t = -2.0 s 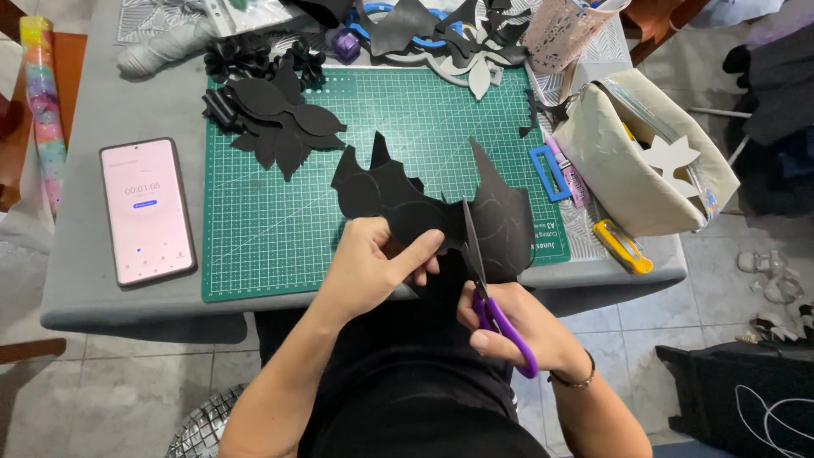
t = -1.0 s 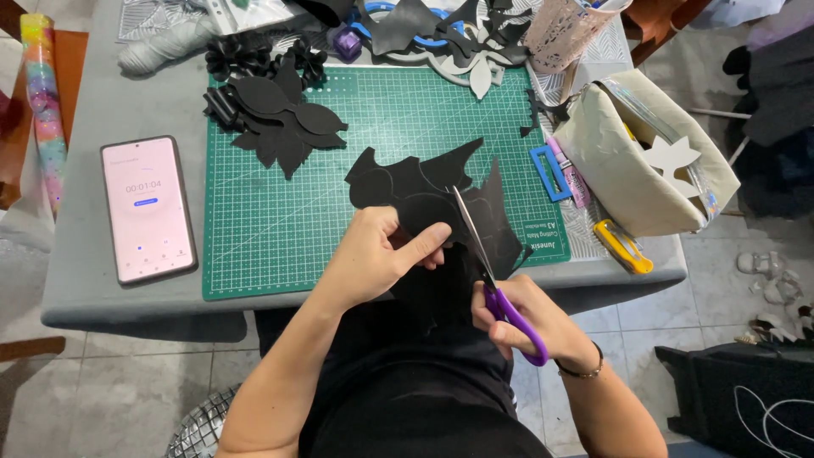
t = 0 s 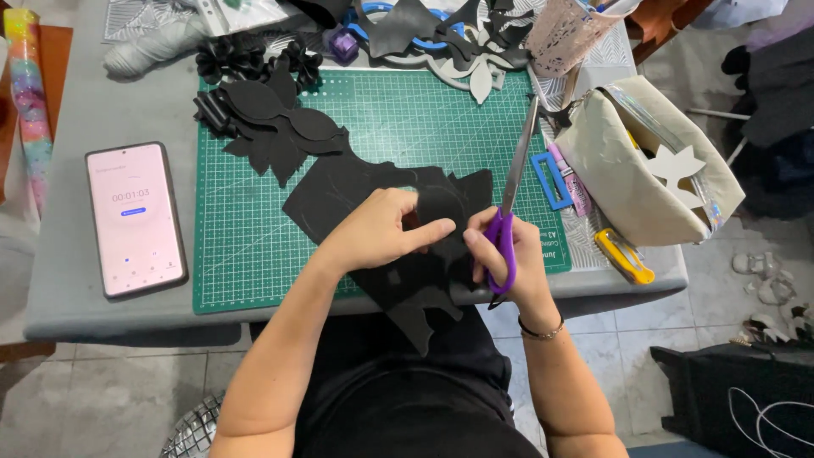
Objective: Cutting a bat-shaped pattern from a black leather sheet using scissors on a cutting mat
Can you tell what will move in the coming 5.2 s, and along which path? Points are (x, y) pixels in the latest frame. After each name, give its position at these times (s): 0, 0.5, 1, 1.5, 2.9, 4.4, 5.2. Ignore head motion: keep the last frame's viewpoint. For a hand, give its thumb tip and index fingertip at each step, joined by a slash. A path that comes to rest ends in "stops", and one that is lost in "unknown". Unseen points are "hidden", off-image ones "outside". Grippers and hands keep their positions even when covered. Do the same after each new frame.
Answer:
purple-handled scissors: (505, 216) (482, 282) (479, 281) (483, 286) (491, 293) stops
bow-shaped black leather piece: (439, 204) (433, 176) (450, 190) (454, 194) (460, 217) (443, 196) (454, 199)
left hand: (444, 232)/(427, 243) (445, 200)/(448, 201) (462, 219)/(464, 224) (466, 222)/(469, 227) (484, 246)/(484, 248) (456, 245)/(415, 221) (467, 251)/(427, 225)
right hand: (466, 233)/(468, 241) (482, 331)/(473, 320) (466, 340)/(465, 305) (466, 342)/(473, 313) (486, 350)/(461, 325) (489, 356)/(466, 324) (488, 355)/(471, 329)

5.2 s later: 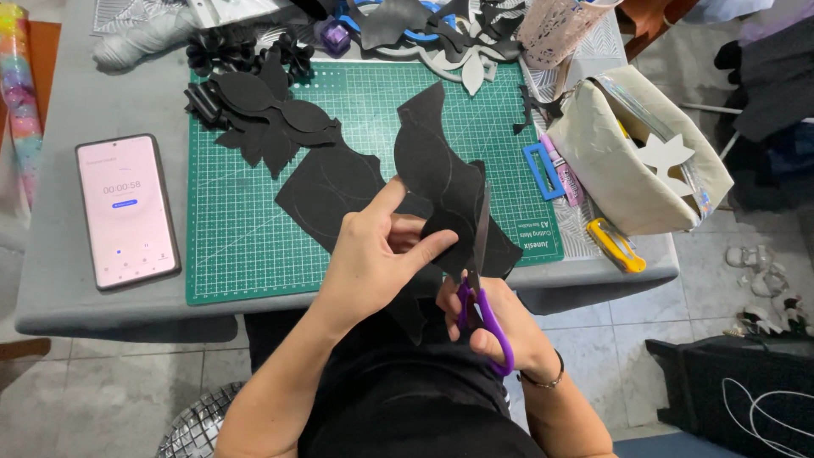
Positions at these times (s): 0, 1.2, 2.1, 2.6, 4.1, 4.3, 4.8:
purple-handled scissors: (477, 284) (486, 291) (487, 290) (489, 288) (489, 285) (484, 296) (480, 306)
bow-shaped black leather piece: (443, 188) (450, 205) (466, 213) (470, 220) (465, 226) stops
left hand: (456, 240)/(416, 215) (458, 253)/(419, 232) (457, 255)/(452, 180) (457, 257)/(464, 183) (457, 245)/(457, 171) (459, 243)/(446, 169) (464, 245)/(460, 244)
right hand: (476, 340)/(461, 318) (487, 346)/(484, 331) (494, 347)/(487, 329) (501, 348)/(495, 326) (471, 331)/(496, 320) (455, 325)/(462, 327) (439, 323)/(449, 323)

